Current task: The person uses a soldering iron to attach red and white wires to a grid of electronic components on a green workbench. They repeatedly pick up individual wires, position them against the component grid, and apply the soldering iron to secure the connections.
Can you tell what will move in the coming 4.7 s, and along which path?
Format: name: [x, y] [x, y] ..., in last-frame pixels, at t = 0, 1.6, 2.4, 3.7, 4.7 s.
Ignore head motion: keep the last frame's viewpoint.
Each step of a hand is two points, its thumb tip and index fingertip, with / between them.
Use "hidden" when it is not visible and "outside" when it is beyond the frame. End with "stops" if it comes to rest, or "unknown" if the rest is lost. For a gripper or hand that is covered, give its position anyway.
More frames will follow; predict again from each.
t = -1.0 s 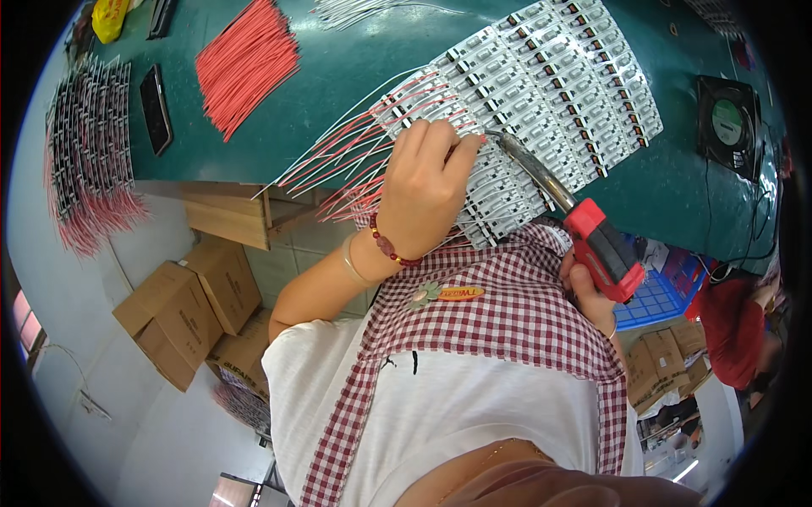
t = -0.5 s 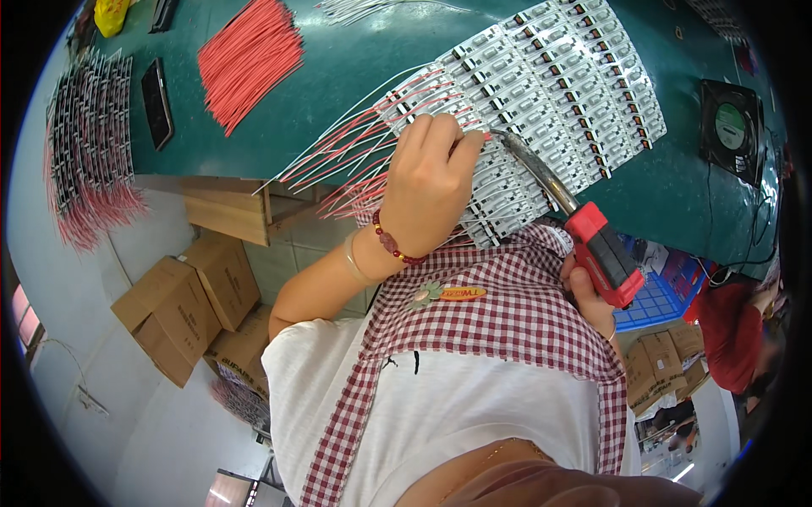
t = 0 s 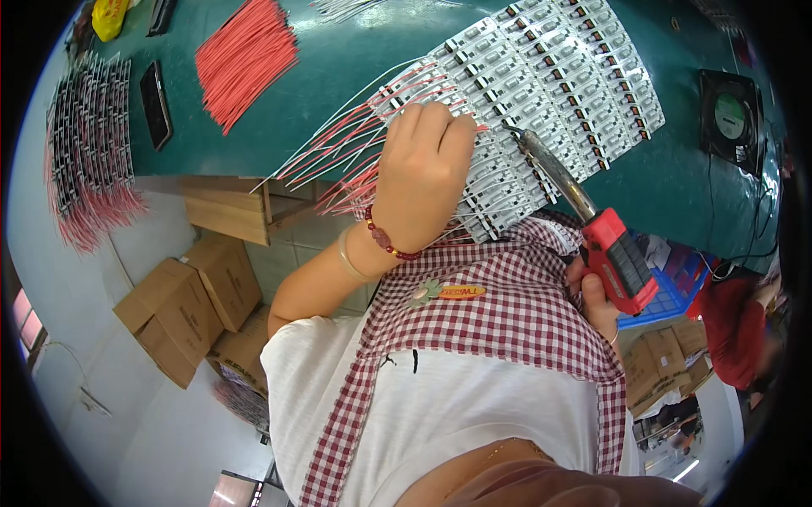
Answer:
red and black soldering iron: [601, 231] [594, 239] [591, 234] [593, 236] [586, 237]
small bunch of red and white wires: [374, 183] [391, 192] [390, 199] [386, 198] [396, 204]
left hand: [460, 138]/[470, 129] [476, 160]/[491, 150] [470, 162]/[487, 151] [477, 156]/[479, 149] [481, 173]/[494, 157]

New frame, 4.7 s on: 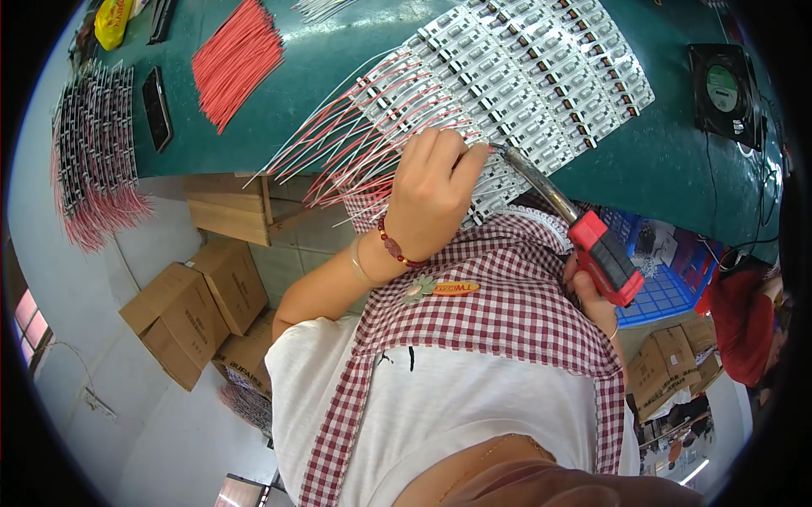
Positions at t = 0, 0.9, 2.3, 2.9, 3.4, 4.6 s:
red and black soldering iron: [585, 232] [591, 231] [594, 237] [591, 243] [583, 239] [593, 251]
right hand: [564, 270]/[568, 261] [566, 272]/[569, 258] [575, 280]/[569, 270] [567, 281]/[569, 270] [560, 276]/[567, 265] [567, 289]/[568, 279]

